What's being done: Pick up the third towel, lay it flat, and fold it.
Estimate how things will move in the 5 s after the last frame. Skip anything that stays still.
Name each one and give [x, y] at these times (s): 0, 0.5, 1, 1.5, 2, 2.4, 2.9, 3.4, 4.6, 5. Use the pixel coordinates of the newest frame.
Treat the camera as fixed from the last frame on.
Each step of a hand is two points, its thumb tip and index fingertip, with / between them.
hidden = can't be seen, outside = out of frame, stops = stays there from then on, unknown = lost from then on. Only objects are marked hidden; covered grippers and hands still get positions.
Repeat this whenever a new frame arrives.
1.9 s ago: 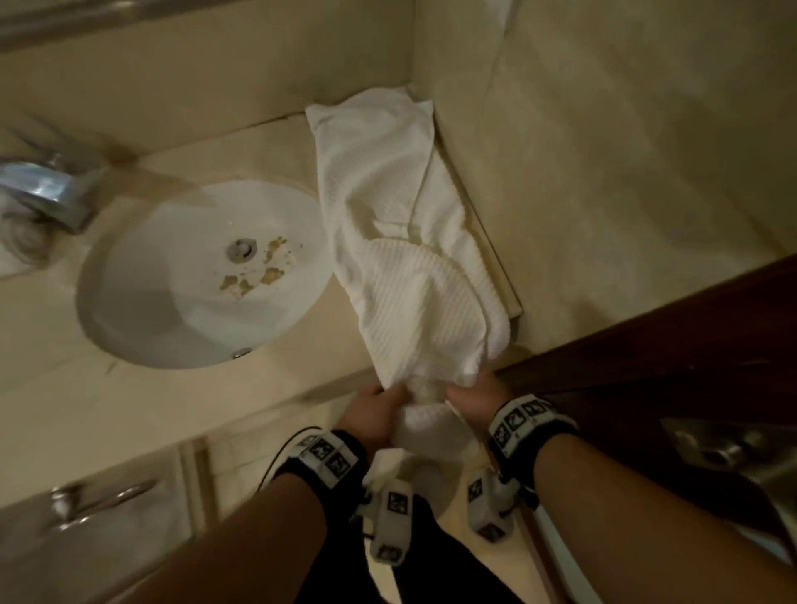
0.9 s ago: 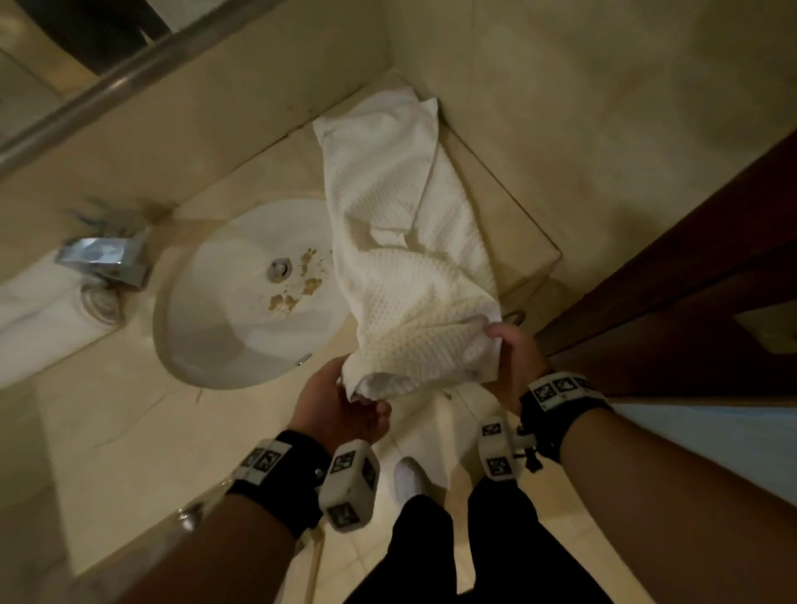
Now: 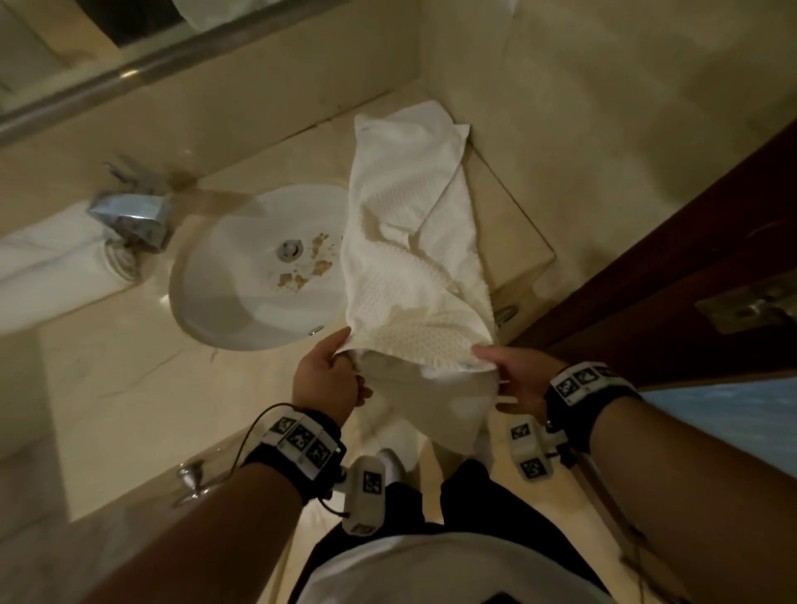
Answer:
white textured towel: [413, 268] [413, 273] [412, 280] [404, 279] [407, 291] [425, 271] [425, 271] [421, 258] [421, 280] [402, 280]
left hand: [337, 357]/[350, 332] [339, 389]/[335, 390] [336, 407]/[319, 399] [311, 424]/[299, 413] [309, 472]/[309, 468] [325, 423]/[327, 423] [365, 323]/[368, 318] [389, 245]/[390, 251] [349, 185]/[341, 184] [321, 166]/[314, 174]
right hand: [469, 349]/[468, 360] [466, 355]/[463, 362] [466, 399]/[452, 403] [428, 443]/[426, 452] [453, 471]/[455, 466] [506, 429]/[511, 421] [445, 316]/[440, 319] [445, 174]/[449, 189] [412, 145]/[420, 152] [402, 150]/[407, 150]

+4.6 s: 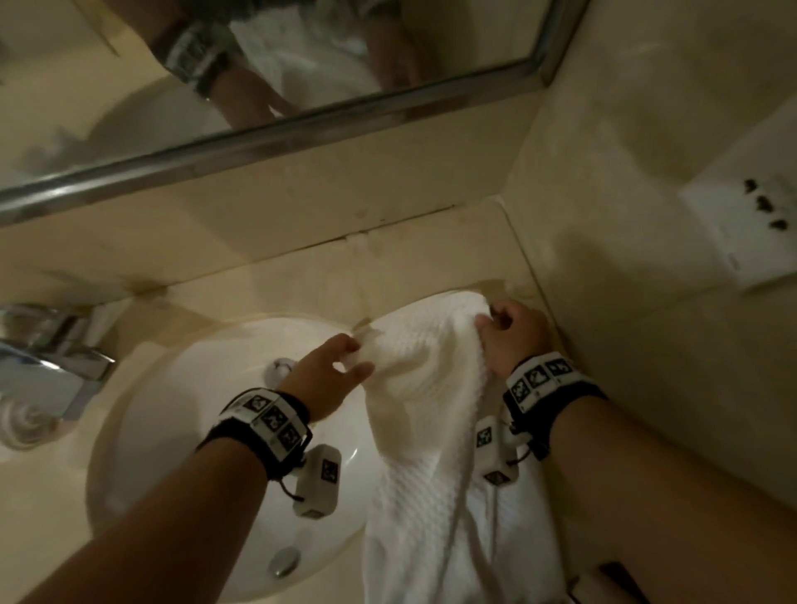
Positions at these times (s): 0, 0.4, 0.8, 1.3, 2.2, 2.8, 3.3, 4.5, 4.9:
white textured towel: [442, 455] [419, 449] [416, 434] [425, 443] [424, 414] [430, 416] [431, 415] [436, 387] [442, 391]
left hand: [372, 362]/[362, 351] [339, 324]/[326, 339] [330, 307]/[307, 319] [355, 338]/[356, 354] [348, 367]/[326, 391] [376, 433]/[370, 438] [377, 420]/[377, 427] [374, 352]/[377, 359] [355, 316]/[348, 314]
right hand: [474, 315]/[482, 320] [458, 315]/[465, 318] [478, 292]/[485, 297] [494, 311]/[495, 311] [491, 364]/[503, 388] [502, 412]/[516, 418] [515, 367]/[517, 391] [476, 268]/[497, 270] [477, 207]/[487, 202]

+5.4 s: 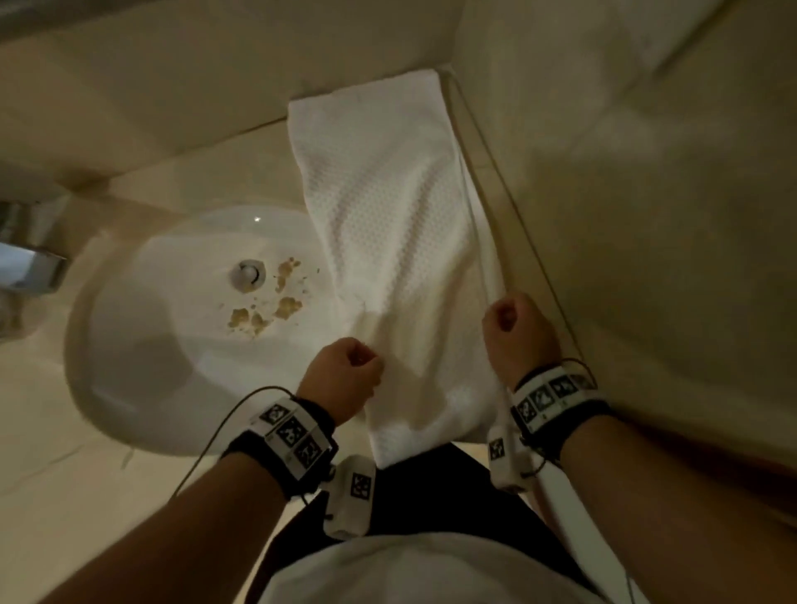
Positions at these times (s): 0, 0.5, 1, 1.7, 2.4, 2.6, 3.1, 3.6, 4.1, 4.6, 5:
white textured towel: [401, 268] [407, 292] [418, 299] [437, 302] [449, 319] [445, 344] [431, 324] [385, 259] [381, 257] [382, 245] [386, 255]
left hand: [381, 358]/[378, 366] [403, 410]/[397, 403] [423, 418]/[402, 402] [425, 439]/[407, 448] [448, 474]/[445, 453] [415, 450]/[399, 461] [384, 376]/[387, 376] [353, 368]/[322, 358] [386, 376]/[343, 373] [368, 352]/[355, 363] [365, 375]/[360, 350]
right hand: [490, 311]/[494, 311] [483, 401]/[501, 393] [498, 407]/[518, 426] [560, 398]/[551, 409] [548, 410]/[560, 417] [522, 412]/[540, 408] [521, 335]/[528, 336] [516, 358]/[516, 357] [460, 301]/[478, 298] [452, 278]/[464, 278] [475, 284]/[489, 301]

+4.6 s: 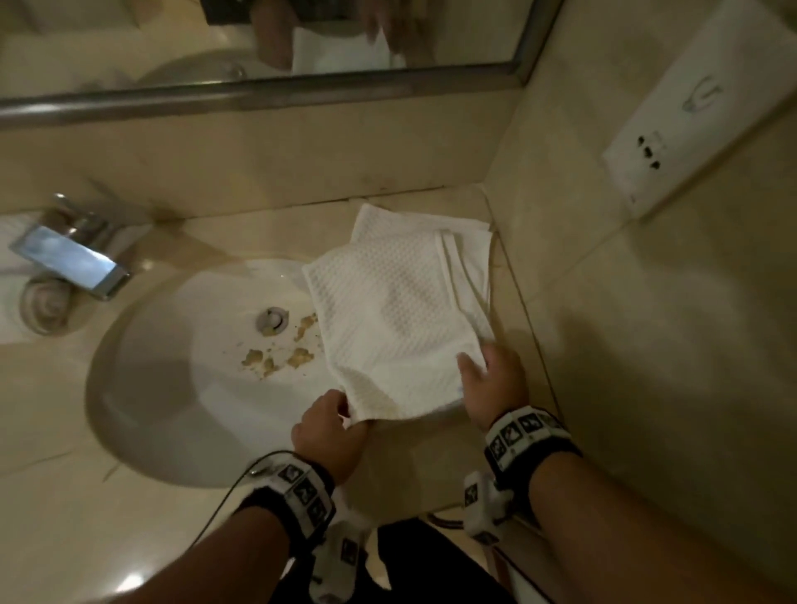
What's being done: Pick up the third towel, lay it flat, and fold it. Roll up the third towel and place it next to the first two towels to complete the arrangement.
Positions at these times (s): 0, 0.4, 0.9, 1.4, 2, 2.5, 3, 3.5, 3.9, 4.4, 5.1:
white textured towel: [401, 314] [403, 323] [416, 380] [407, 369] [415, 373] [410, 319] [412, 334] [439, 305] [438, 293] [428, 341] [427, 367]
left hand: [369, 410]/[353, 419] [360, 433]/[361, 407] [384, 496]/[357, 495] [396, 458]/[397, 448] [423, 502]/[427, 462] [413, 507]/[428, 461] [364, 307]/[317, 305] [370, 236]/[370, 239] [443, 427]/[433, 418] [411, 541]/[411, 494] [375, 505]/[375, 497]
right hand: [459, 356]/[470, 359] [479, 366]/[489, 385] [489, 468]/[502, 451] [449, 332]/[463, 340] [474, 286]/[501, 295] [474, 114]/[505, 118] [447, 321]/[475, 321] [505, 244]/[511, 248] [495, 372]/[490, 359] [470, 504]/[470, 489] [484, 512]/[485, 508]

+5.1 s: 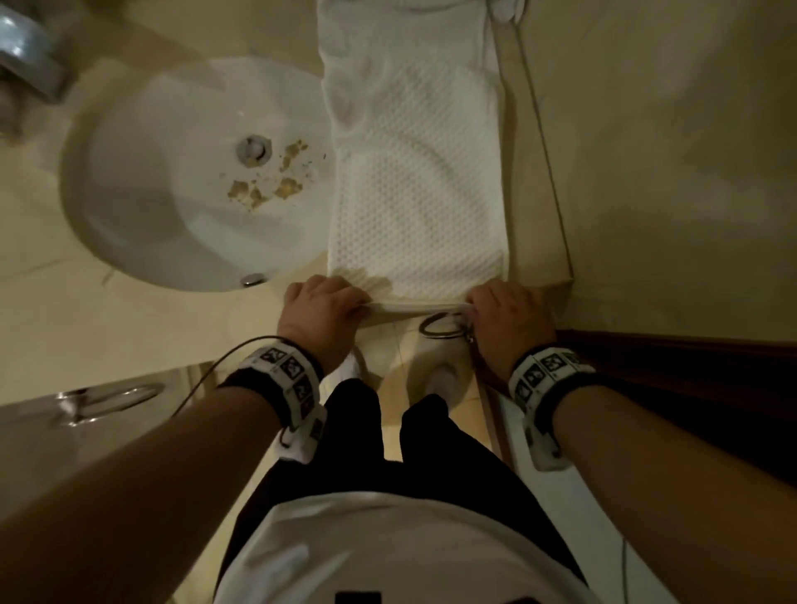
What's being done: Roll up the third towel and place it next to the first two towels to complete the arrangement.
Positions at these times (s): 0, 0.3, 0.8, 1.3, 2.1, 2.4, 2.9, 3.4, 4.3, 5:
white textured towel: [417, 162] [419, 166] [422, 176] [419, 213] [420, 232] [421, 222] [421, 179] [418, 157] [417, 135] [418, 133]
left hand: [366, 305]/[367, 301] [351, 299]/[347, 295] [347, 290]/[352, 283] [394, 328]/[399, 314] [386, 294]/[399, 285] [394, 276]/[404, 268] [398, 265]/[390, 261] [384, 316]/[386, 284] [395, 286]/[396, 273] [381, 292]/[397, 261]
right hand: [474, 312]/[474, 309] [472, 294]/[479, 298] [474, 316]/[461, 306] [460, 306]/[462, 314] [455, 298]/[450, 288] [445, 283]/[449, 274] [451, 267]/[477, 259] [461, 289]/[456, 274] [471, 294]/[469, 282] [462, 316]/[453, 274]

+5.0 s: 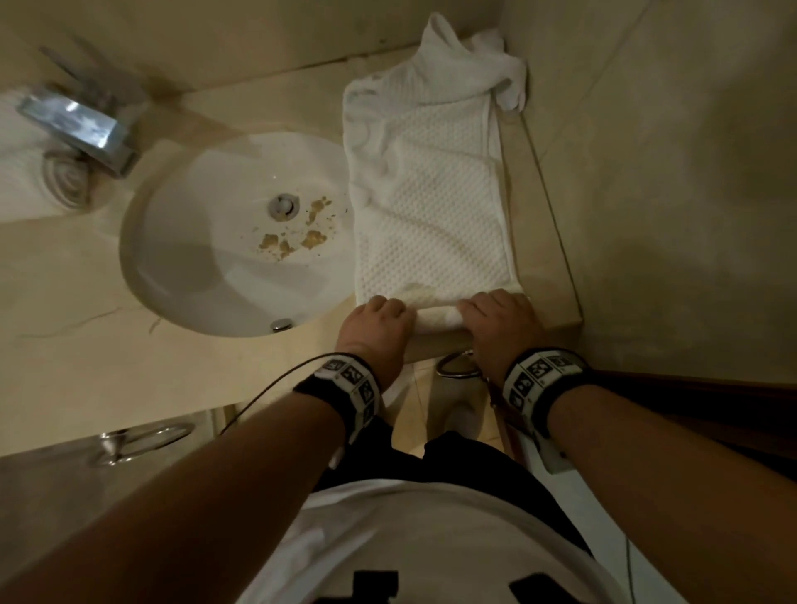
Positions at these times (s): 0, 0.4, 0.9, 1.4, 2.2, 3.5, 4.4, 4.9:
white textured towel: [431, 193] [430, 215] [431, 212] [430, 211] [425, 206] [433, 233] [435, 213] [449, 222]
left hand: [400, 336]/[414, 306] [398, 346]/[409, 332] [397, 351]/[409, 332] [436, 371]/[397, 314] [437, 336]/[398, 298] [430, 377]/[412, 322] [442, 312]/[416, 286] [445, 353]/[434, 312]
right hand: [477, 356]/[467, 317] [472, 347]/[465, 337] [473, 339]/[467, 332] [472, 341]/[458, 310] [454, 337]/[454, 292] [465, 360]/[462, 315] [447, 350]/[446, 291] [463, 349]/[460, 305]

